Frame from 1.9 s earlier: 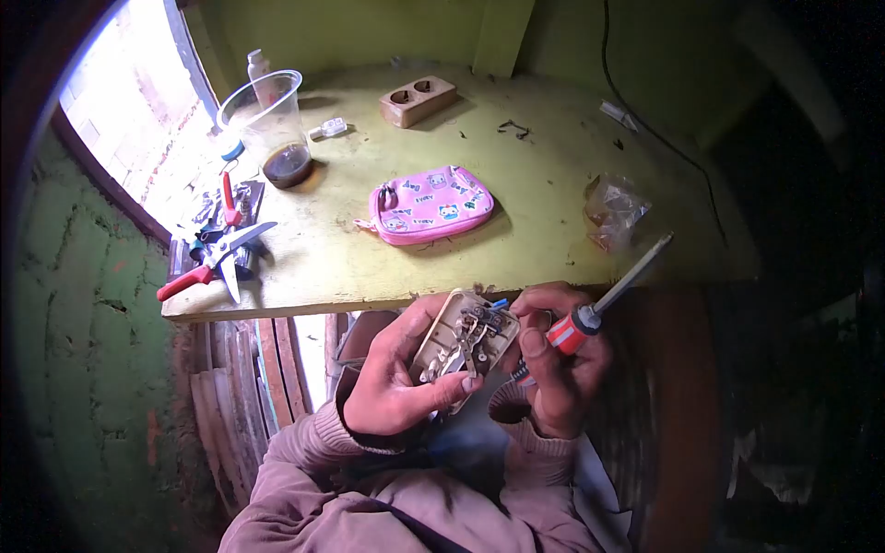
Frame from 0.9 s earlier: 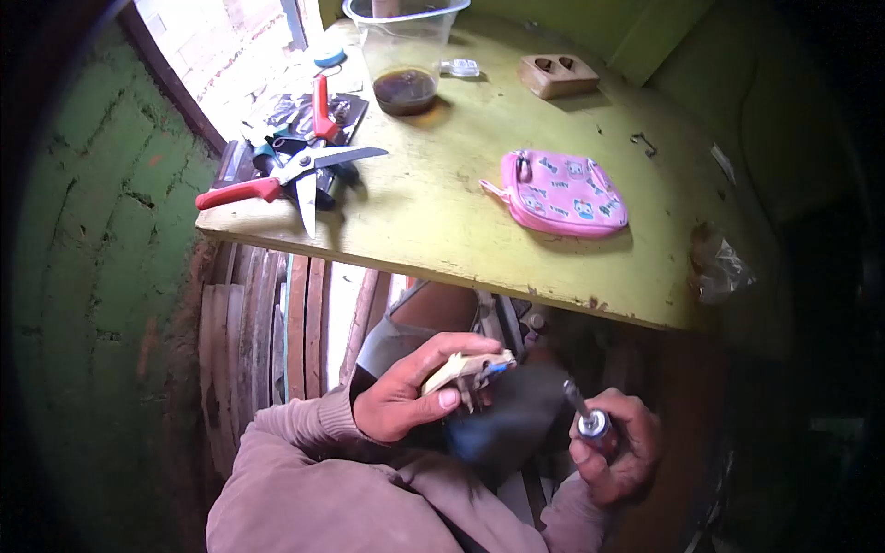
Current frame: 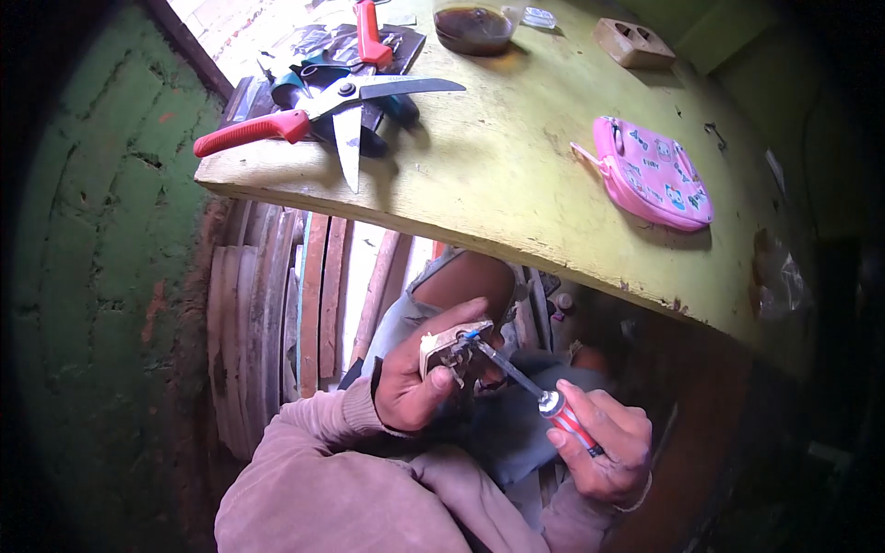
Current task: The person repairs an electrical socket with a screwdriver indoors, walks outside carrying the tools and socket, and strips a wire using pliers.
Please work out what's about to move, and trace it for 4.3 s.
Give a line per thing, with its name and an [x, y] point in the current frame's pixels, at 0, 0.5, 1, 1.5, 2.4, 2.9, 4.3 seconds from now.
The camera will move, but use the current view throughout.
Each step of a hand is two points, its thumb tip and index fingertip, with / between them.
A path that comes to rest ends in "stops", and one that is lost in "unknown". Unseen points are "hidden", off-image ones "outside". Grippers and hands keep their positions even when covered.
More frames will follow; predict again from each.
beige electrical socket base with metal contacts: [455, 351] [450, 347] [445, 355] [447, 339] [472, 371] [478, 376] [488, 376]
screwdriver with American flag handle: [549, 402] [540, 402] [539, 407] [546, 389] [596, 432] [627, 434] [628, 424]
left hand: [443, 374]/[475, 305] [435, 364]/[465, 298] [450, 372]/[461, 307] [458, 361]/[471, 304] [470, 379]/[491, 319] [476, 389]/[498, 314] [517, 388]/[526, 326]
right hand: [556, 435]/[567, 384] [547, 434]/[554, 385] [565, 425]/[538, 396] [566, 411]/[570, 381] [637, 526]/[704, 459] [682, 519]/[761, 434] [692, 534]/[777, 416]

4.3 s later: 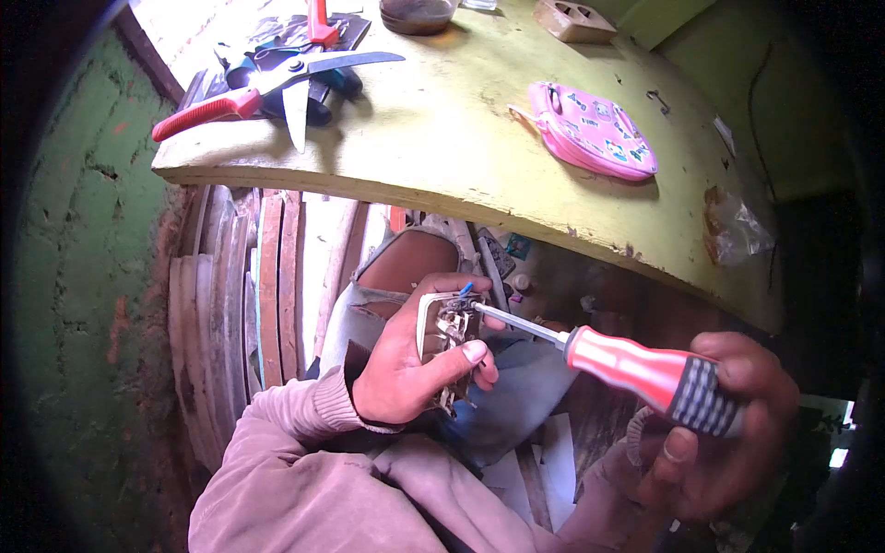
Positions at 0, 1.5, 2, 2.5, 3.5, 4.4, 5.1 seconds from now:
beige electrical socket base with metal contacts: [448, 340] [458, 381] [463, 372] [455, 362] [464, 378] [465, 366] [472, 362]
screwdriver with American flag handle: [597, 354] [658, 383] [646, 359] [619, 352] [633, 453] hidden hidden
left hand: [478, 348]/[481, 287] [454, 357]/[521, 343] [463, 351]/[516, 337] [467, 348]/[498, 302] [478, 391]/[503, 322] [479, 389]/[505, 320] [485, 384]/[510, 313]
right hand: [696, 455]/[755, 330] [667, 387]/[729, 234] [664, 383]/[689, 266] [652, 397]/[703, 326] [584, 420]/[611, 396] [522, 388]/[524, 356] [527, 377]/[527, 348]

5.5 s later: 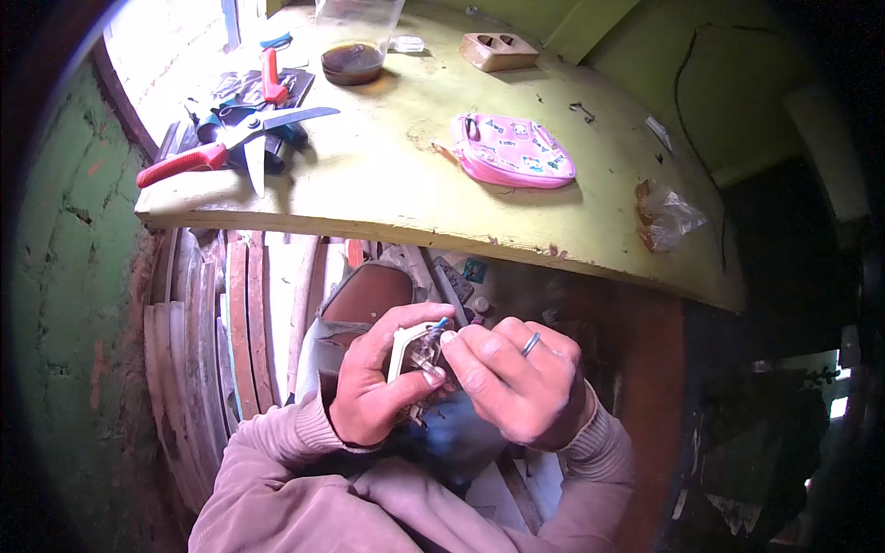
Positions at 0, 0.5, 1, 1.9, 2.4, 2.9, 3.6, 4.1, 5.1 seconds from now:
beige electrical socket base with metal contacts: [419, 359] [401, 345] [411, 373] [427, 359] [434, 366] [434, 369] [405, 343] [402, 355] [403, 351]
screwdriver with American flag handle: hidden hidden hidden [592, 374] [560, 378] [560, 376] [495, 384] [520, 356] [452, 314]
left hand: [434, 374]/[443, 306] [415, 348]/[414, 275] [409, 365]/[457, 316] [400, 314]/[464, 299] [410, 323]/[474, 310] [409, 320]/[474, 317] [365, 320]/[422, 287] [361, 308]/[415, 288] [368, 298]/[415, 283]
right hand: [478, 376]/[463, 335] [479, 348]/[470, 332] [582, 208]/[590, 212] [773, 412]/[740, 390] [749, 407]/[698, 415] [744, 423]/[712, 406] [566, 492]/[624, 395] [617, 432]/[658, 329] [601, 397]/[649, 283]

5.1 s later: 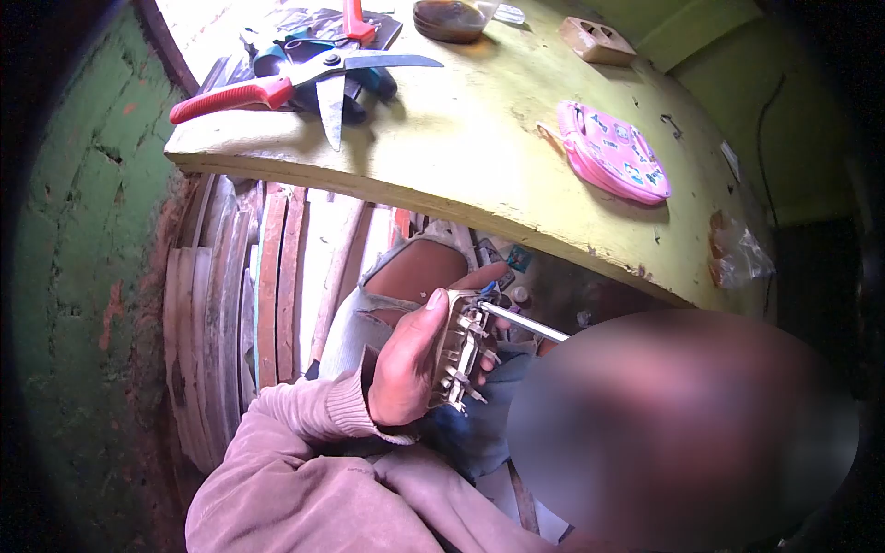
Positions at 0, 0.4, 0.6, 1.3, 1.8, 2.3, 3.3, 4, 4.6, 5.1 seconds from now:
beige electrical socket base with metal contacts: [462, 348] [460, 347] [462, 350] [467, 322] [478, 342] [486, 357] [461, 411] [442, 382] [444, 377] [359, 344]
screwdriver with American flag handle: [553, 335] [559, 337] [560, 342] [578, 347] [629, 365] [653, 360] [630, 374] [533, 381] [526, 373] hidden
left hand: [435, 285]/[483, 274] [427, 283]/[487, 273] [433, 287]/[492, 278] [426, 291]/[493, 285] [454, 295]/[514, 300] [467, 299]/[527, 314] [460, 411]/[490, 424] [439, 375]/[473, 370] [437, 355]/[470, 368] [342, 313]/[383, 302]
right hand: [692, 453]/[753, 347] [676, 450]/[735, 346] [689, 463]/[767, 335] [657, 500]/[771, 349] [709, 449]/[793, 303] [718, 402]/[794, 297] [620, 365]/[611, 346] [510, 370]/[500, 359] [525, 344]/[506, 337] [514, 313]/[506, 308]

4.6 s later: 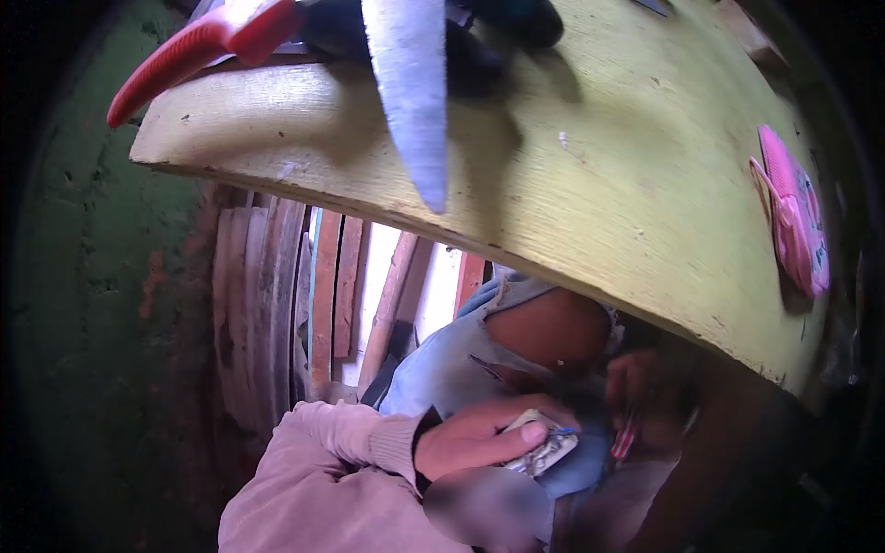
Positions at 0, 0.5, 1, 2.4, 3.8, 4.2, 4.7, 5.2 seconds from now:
beige electrical socket base with metal contacts: [539, 445] [443, 407] [446, 417] [575, 488] [573, 497] [563, 492] [559, 487] [541, 472]
screwdriver with American flag handle: [625, 437] hidden hidden [835, 372] [702, 538] [685, 542] outside outside
left hand: [540, 425]/[569, 430] [426, 385]/[476, 337] [407, 363]/[478, 337] [581, 408]/[650, 430] [575, 510]/[652, 397] [576, 510]/[642, 394] [566, 535]/[616, 402] [552, 518]/[594, 384]
right hand: [633, 406]/[611, 386] [625, 357]/[614, 343] [617, 322]/[614, 312] [828, 341]/[838, 327] unknown

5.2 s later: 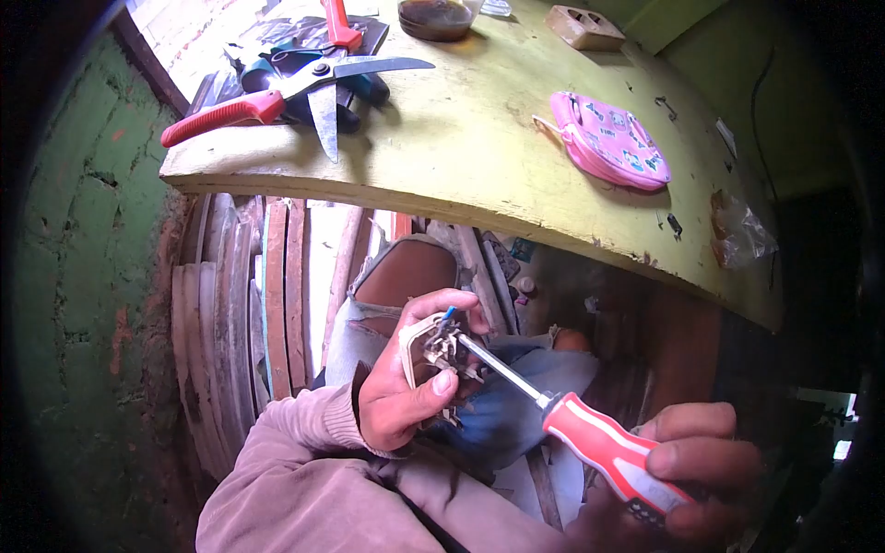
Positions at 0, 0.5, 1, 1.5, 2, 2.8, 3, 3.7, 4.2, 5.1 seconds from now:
beige electrical socket base with metal contacts: [437, 354] [443, 365] [449, 361] [467, 388] [463, 388] [461, 367] [462, 372] [460, 377] [466, 374] [476, 387]
screwdriver with American flag handle: [567, 418] [596, 393] [615, 358] [576, 354] [566, 342] [600, 330] [582, 353] [568, 357] [618, 423] [587, 413]
left hand: [451, 380]/[463, 292] [447, 363]/[473, 288] [426, 314]/[482, 283] [446, 337]/[522, 321] [460, 312]/[521, 350] [449, 293]/[519, 310] [453, 302]/[520, 326] [455, 315]/[512, 338] [457, 311]/[521, 326] [472, 319]/[532, 340]
right hand: [621, 515]/[710, 490] [676, 504]/[754, 376] [667, 417]/[767, 325] [536, 345]/[514, 309] [522, 341]/[522, 330] [555, 316]/[560, 297] [539, 338]/[539, 307] [524, 335]/[517, 328] outside/[734, 484] [719, 532]/[685, 489]

